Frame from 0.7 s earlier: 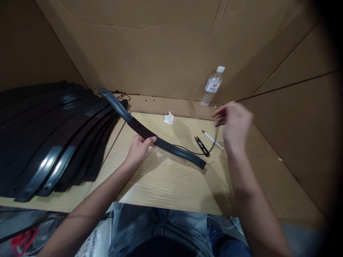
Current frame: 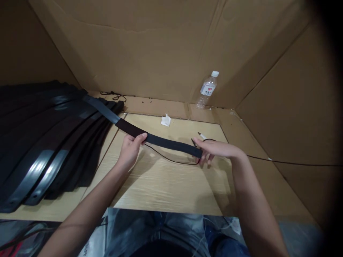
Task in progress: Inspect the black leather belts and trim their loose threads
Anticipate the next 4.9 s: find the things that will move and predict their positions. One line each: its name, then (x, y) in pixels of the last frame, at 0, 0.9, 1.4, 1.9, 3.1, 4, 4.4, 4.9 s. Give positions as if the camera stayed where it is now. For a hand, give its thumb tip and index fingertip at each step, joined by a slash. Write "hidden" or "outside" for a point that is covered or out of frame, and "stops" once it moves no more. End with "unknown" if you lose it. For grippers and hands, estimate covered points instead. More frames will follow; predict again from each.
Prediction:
curved black belt strip with wrapped middle: (132, 130) (137, 129) (139, 123) (138, 125) (139, 131) (143, 127) (142, 129) (140, 137)
long dark cord: (236, 154) (228, 175) (227, 176) (226, 176) (228, 173) (225, 172) (225, 164) (224, 162)
left hand: (145, 134)/(145, 139) (148, 138)/(146, 145) (149, 137)/(146, 144) (151, 134)/(148, 141) (157, 139)/(147, 148) (158, 144)/(154, 143) (159, 143)/(154, 144) (162, 144)/(161, 141)
right hand: (191, 139)/(194, 160) (182, 156)/(171, 156) (181, 153)/(168, 151) (176, 149)/(173, 143) (177, 150)/(178, 150) (171, 151)/(172, 156) (174, 148)/(174, 141) (177, 148)/(180, 145)

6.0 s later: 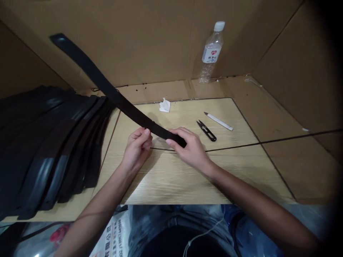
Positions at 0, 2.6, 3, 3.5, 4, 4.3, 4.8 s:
curved black belt strip with wrapped middle: (132, 112) (121, 123) (114, 117) (120, 115) (122, 118) (118, 121) (123, 116)
long dark cord: (236, 146) (224, 153) (232, 148) (235, 150) (237, 148) (237, 147) (237, 138)
left hand: (151, 130)/(145, 139) (147, 133)/(144, 139) (136, 126)/(134, 137) (144, 130)/(142, 133) (147, 131)/(142, 138) (148, 131)/(145, 132) (147, 131)/(143, 137)

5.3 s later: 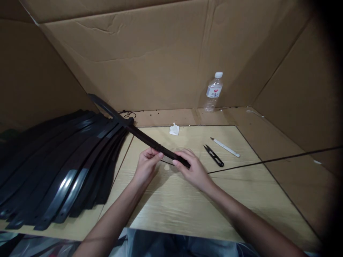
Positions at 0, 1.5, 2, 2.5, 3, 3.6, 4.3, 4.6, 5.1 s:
long dark cord: (241, 166) (242, 147) (241, 131) (241, 134) (241, 135) (241, 127) (239, 125) (239, 129) (241, 122)
left hand: (164, 154)/(160, 156) (161, 150)/(158, 156) (161, 151)/(158, 153) (163, 150)/(161, 155) (162, 151)/(160, 148) (165, 154)/(162, 152) (163, 152)/(160, 158) (167, 153)/(165, 153) (162, 154)/(159, 154)
right hand: (173, 161)/(172, 156) (172, 164)/(175, 161) (176, 157)/(173, 152) (178, 159)/(182, 156) (177, 158)/(174, 153) (182, 157)/(183, 158) (178, 156)/(178, 149) (181, 157)/(183, 159) (174, 161)/(178, 167)

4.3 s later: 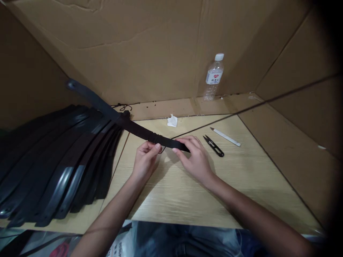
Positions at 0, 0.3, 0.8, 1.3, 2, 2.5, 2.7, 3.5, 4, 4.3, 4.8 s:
curved black belt strip with wrapped middle: (140, 131) (140, 134) (136, 131) (138, 137) (134, 141) (136, 148) (133, 147) (134, 140) (140, 134) (143, 135) (140, 130)
long dark cord: (241, 111) (241, 116) (244, 108) (243, 112) (242, 123) (242, 119) (243, 112) (248, 104) (250, 106) (248, 113) (242, 119)
left hand: (159, 145)/(156, 151) (163, 146)/(162, 146) (158, 147)/(155, 147) (163, 147)/(161, 145) (167, 150)/(163, 147) (168, 154)/(161, 144) (163, 153)/(155, 143) (162, 147)/(158, 148) (161, 145)/(156, 150) (162, 143)/(161, 150) (161, 147)/(161, 146)
right hand: (176, 148)/(175, 142) (179, 150)/(181, 151) (172, 154)/(176, 160) (174, 152)/(176, 143) (182, 151)/(184, 152) (174, 154)/(173, 147) (174, 154)/(173, 146) (179, 150)/(177, 143) (177, 151)/(175, 138) (180, 149)/(180, 148) (200, 141)/(201, 118)

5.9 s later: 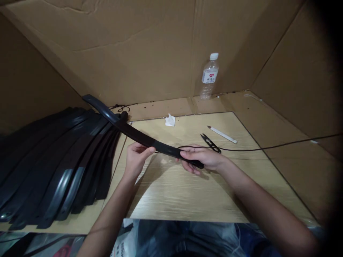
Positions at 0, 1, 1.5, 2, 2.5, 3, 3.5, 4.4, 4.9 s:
curved black belt strip with wrapped middle: (135, 135) (136, 125) (138, 132) (138, 132) (142, 118) (143, 127) (140, 128) (139, 125) (133, 130)
long dark cord: (241, 150) (238, 140) (238, 138) (237, 138) (237, 136) (235, 134) (235, 132) (232, 117) (233, 127)
left hand: (156, 148)/(153, 146) (151, 140)/(151, 143) (156, 146)/(156, 141) (158, 145)/(153, 146) (157, 144)/(155, 145) (163, 146)/(161, 145) (158, 145)/(155, 147) (158, 144)/(156, 148) (153, 143)/(155, 147)
right hand: (180, 154)/(176, 162) (170, 155)/(172, 152) (179, 152)/(177, 146) (176, 149)/(180, 147) (170, 155)/(169, 155) (176, 153)/(172, 152) (169, 155)/(169, 146) (173, 149)/(173, 143) (169, 152)/(169, 150)

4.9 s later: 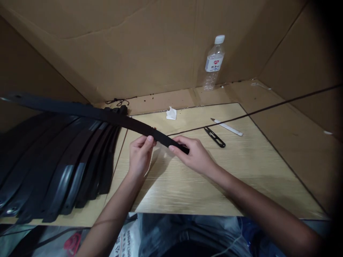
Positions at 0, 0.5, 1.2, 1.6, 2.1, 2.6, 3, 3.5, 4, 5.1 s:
curved black belt strip with wrapped middle: (131, 124) (139, 128) (134, 132) (131, 126) (131, 126) (134, 129) (132, 144) (132, 147) (131, 133) (144, 118)
long dark cord: (241, 117) (239, 100) (239, 108) (240, 95) (240, 98) (243, 108) (238, 111) (238, 104) (240, 101) (236, 98)
left hand: (153, 137)/(155, 142) (157, 138)/(156, 140) (161, 140)/(158, 140) (157, 138)/(153, 146) (157, 139)/(156, 140) (161, 140)/(157, 141) (167, 147)/(160, 140) (163, 149)/(157, 139) (161, 146)/(154, 147) (159, 140)/(156, 145)
right hand: (170, 146)/(170, 145) (176, 145)/(177, 141) (176, 145)/(178, 143) (173, 145)/(177, 141) (173, 143)/(175, 134) (179, 145)/(180, 144) (183, 145)/(182, 145) (189, 143)/(186, 143) (174, 151)/(173, 145) (173, 146)/(176, 154)

